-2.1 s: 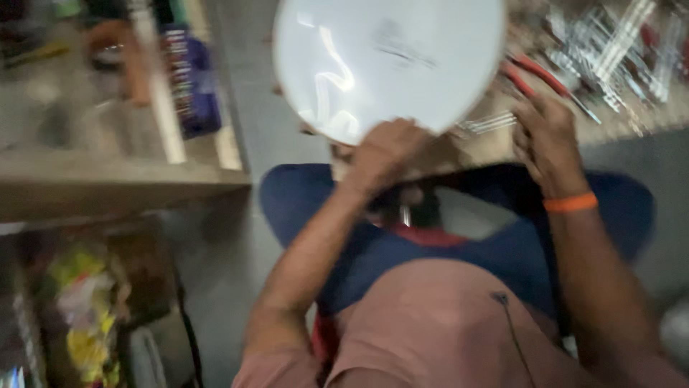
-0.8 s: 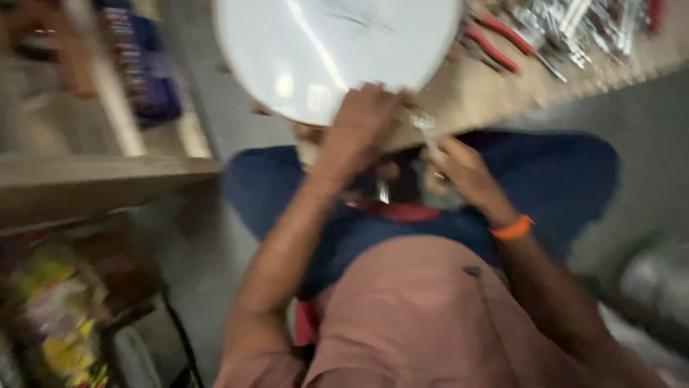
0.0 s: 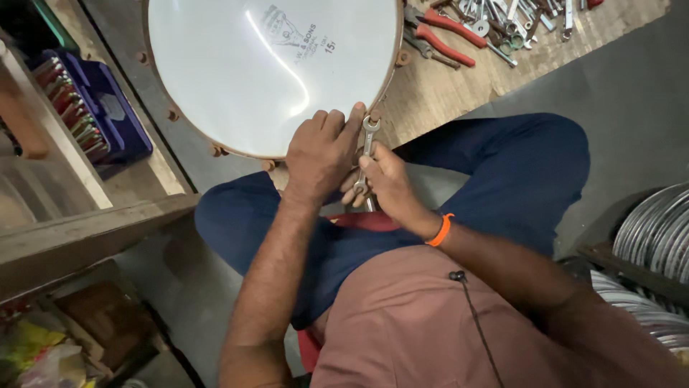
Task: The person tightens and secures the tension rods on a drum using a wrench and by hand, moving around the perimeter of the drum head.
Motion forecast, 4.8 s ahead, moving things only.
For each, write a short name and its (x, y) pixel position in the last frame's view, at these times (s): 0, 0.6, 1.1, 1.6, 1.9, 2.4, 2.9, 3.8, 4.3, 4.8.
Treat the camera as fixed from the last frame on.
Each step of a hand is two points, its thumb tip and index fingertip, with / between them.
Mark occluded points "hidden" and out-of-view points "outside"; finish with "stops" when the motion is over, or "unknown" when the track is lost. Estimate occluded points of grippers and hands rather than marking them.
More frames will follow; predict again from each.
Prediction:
silver open-ended wrench: (366, 154) (406, 113) (391, 103) (372, 89) (387, 62) (440, 63) (420, 133) (376, 152) (398, 110) (400, 155)
drum with white head: (273, 43) (284, 51) (272, 44) (262, 45) (271, 45) (283, 43) (277, 50) (275, 55) (277, 58) (264, 57)
copper-colored tension rod: (374, 116) (382, 125) (370, 116) (370, 103) (382, 93) (385, 113) (385, 113) (385, 120) (381, 121) (379, 119)
left hand: (351, 133)/(360, 106) (350, 144)/(363, 113) (348, 131)/(353, 113) (342, 126)/(352, 97) (350, 133)/(335, 120) (351, 133)/(338, 129) (359, 129)/(360, 118) (355, 141)/(364, 111) (352, 147)/(363, 115) (353, 129)/(362, 105)
right hand: (365, 160)/(358, 164) (411, 111)/(427, 105) (364, 103)/(363, 80) (368, 74)/(377, 63) (382, 28)/(381, 53) (462, 58)/(453, 55) (435, 139)/(422, 139) (374, 153)/(367, 156) (412, 103)/(425, 108) (407, 165)/(399, 171)

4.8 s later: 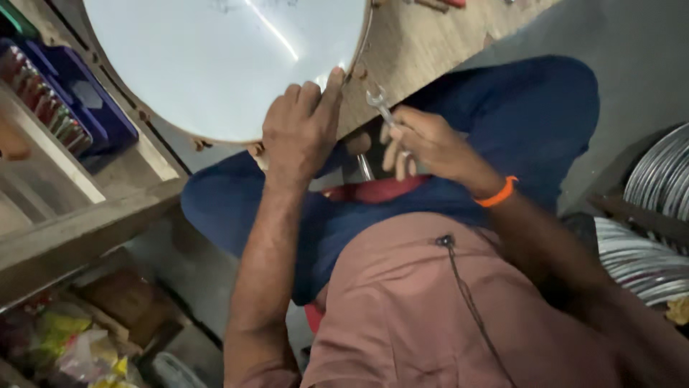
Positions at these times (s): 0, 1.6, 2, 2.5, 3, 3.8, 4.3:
silver open-ended wrench: (389, 121) outside (386, 116) (358, 114) (387, 68) (413, 34) (423, 97)
drum with white head: (224, 27) (236, 15) (222, 17) (220, 19) (223, 14) (249, 16) (234, 20)
copper-colored tension rod: (362, 74) (362, 74) (362, 74) (349, 77) (351, 84) (360, 85) (360, 85)
left hand: (335, 97)/(340, 70) (343, 127)/(340, 84) (327, 95)/(332, 68) (327, 98)/(331, 69) (321, 116)/(331, 78) (331, 153)/(338, 82) (339, 114)/(331, 76)
right hand: (397, 130)/(389, 137) outside (396, 124)/(390, 135) (356, 124)/(350, 130) (400, 68)/(415, 71) (427, 18)/(430, 20) (446, 96)/(429, 98)

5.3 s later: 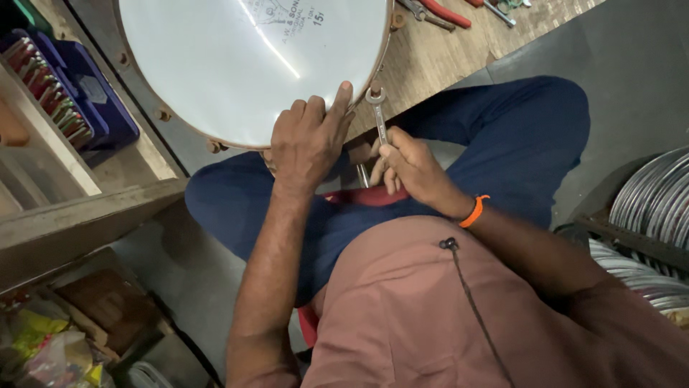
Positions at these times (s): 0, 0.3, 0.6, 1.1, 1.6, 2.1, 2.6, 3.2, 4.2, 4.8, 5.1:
silver open-ended wrench: (381, 126) (373, 123) (390, 120) (388, 55) (353, 48) (319, 41) (387, 52) (383, 91) (398, 100) (379, 52) (378, 60)
copper-colored tension rod: (375, 92) (374, 88) (377, 89) (380, 96) hidden hidden hidden (378, 56) (382, 66) (381, 82) (380, 81)
left hand: (349, 113)/(347, 80) (347, 114)/(347, 81) (349, 117)/(346, 85) (346, 122)/(351, 91) (349, 134)/(349, 103) (340, 135)/(333, 97) (340, 115)/(309, 123) (331, 123)/(308, 126) (353, 109)/(349, 107) (361, 149)/(350, 115) (355, 125)/(351, 105)
right hand: (384, 147)/(379, 154) (373, 145)/(365, 152) (394, 128)/(395, 144) (374, 20)/(382, 10) (313, 34)/(293, 1) (306, 48)/(324, 27) (299, 51)/(305, 20) (374, 147)/(362, 131) (403, 129)/(401, 124) outside (322, 12)/(325, 8)

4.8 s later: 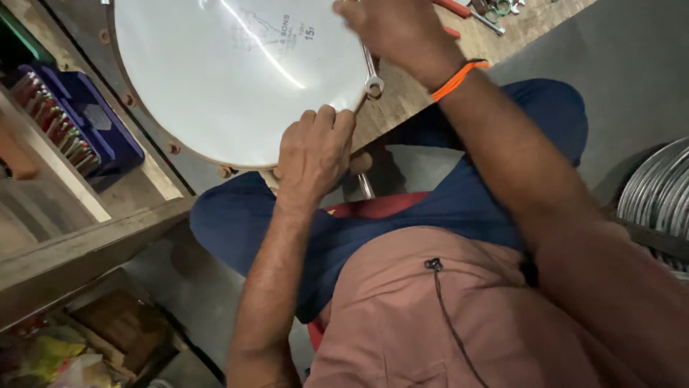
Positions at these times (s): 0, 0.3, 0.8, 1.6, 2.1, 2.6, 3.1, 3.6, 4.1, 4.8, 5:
silver open-ended wrench: (369, 63) (368, 70) (367, 84) (361, 62) (436, 87) (421, 103) (409, 116) (388, 132) (380, 124) (380, 110) (384, 100)
drum with white head: (242, 48) (245, 49) (255, 44) (250, 34) (257, 28) (256, 48) (257, 48) (238, 60) (250, 63) (241, 45) (237, 49)
copper-colored tension rod: (374, 91) (373, 90) (372, 88) (374, 59) (383, 50) (376, 62) (367, 75) (358, 90) (371, 93) (373, 74) (371, 73)
left hand: (359, 157)/(345, 125) (351, 134)/(346, 115) (347, 127)/(344, 119) (334, 134)/(311, 124) (349, 115)/(308, 125) (376, 105)/(378, 74) (385, 75)/(385, 60) (343, 107)/(360, 79) (355, 105)/(368, 80) (352, 118)/(350, 90) (341, 115)/(334, 110)
right hand: (346, 11)/(350, 8) (310, 31)/(313, 27) (299, 57)/(312, 43) (304, 103)/(293, 79) (411, 132)/(405, 125) (468, 98)/(458, 92) (415, 126)/(414, 133) (393, 137)/(386, 143) (382, 130)/(377, 132) (378, 113)/(370, 116) (388, 106)/(381, 112)

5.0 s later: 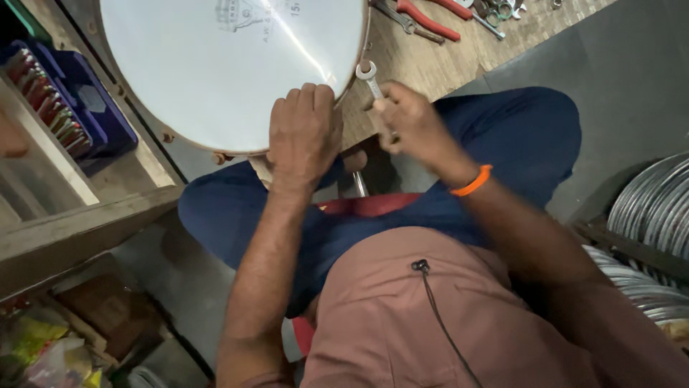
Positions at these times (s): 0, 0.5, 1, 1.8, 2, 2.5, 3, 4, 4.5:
silver open-ended wrench: (378, 96) (408, 62) (396, 63) (376, 63) (376, 58) (382, 92) (394, 85) (387, 31) (387, 38)
drum with white head: (234, 34) (232, 37) (233, 35) (252, 26) (246, 24) (240, 28) (238, 28) (251, 23) (248, 22)
copper-colored tension rod: (365, 67) (366, 72) (370, 70) (377, 67) (377, 60) (378, 55) (377, 48) (393, 69) (392, 66)
left hand: (335, 108)/(328, 102) (332, 113)/(328, 111) (339, 120)/(338, 110) (324, 126)/(292, 131) (328, 122)/(302, 128) (330, 125)/(304, 135) (331, 122)/(306, 134) (334, 131)/(310, 137) (336, 124)/(310, 131)
right hand: (381, 102)/(375, 108) (442, 52)/(436, 44) unknown

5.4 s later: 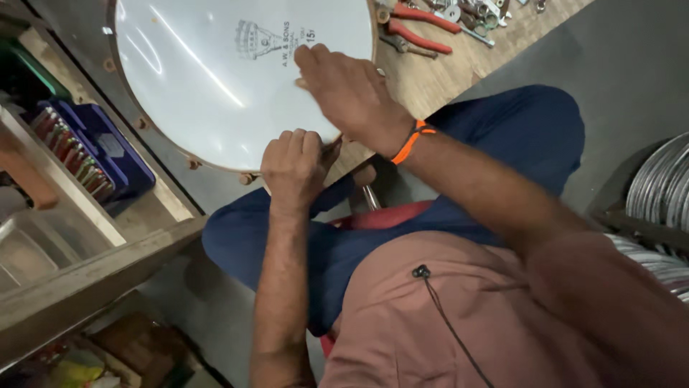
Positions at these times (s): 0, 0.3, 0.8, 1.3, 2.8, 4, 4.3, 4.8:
silver open-ended wrench: (379, 72) (370, 80) (394, 96) (514, 27) (367, 122) (370, 110) (365, 91) (410, 54)
drum with white head: (243, 56) (246, 55) (236, 60) (240, 71) (243, 62) (254, 78) (227, 65) (240, 59)
copper-colored tension rod: (381, 74) (381, 72) (371, 63) (370, 102) (361, 86) (358, 63) (357, 58) (377, 63)
left hand: (339, 138)/(313, 153) (334, 138)/(312, 146) (332, 139)/(307, 151) (329, 150)/(301, 163) (343, 89)/(358, 77) (357, 130)/(345, 124) (345, 129)/(326, 123) (330, 131)/(325, 126)
right hand: (297, 85)/(300, 60) (316, 131)/(321, 122) (401, 130)/(400, 98) (518, 14)/(511, 20) (371, 138)/(367, 144) (358, 124)/(350, 113) (357, 119)/(360, 110) (425, 58)/(426, 55)

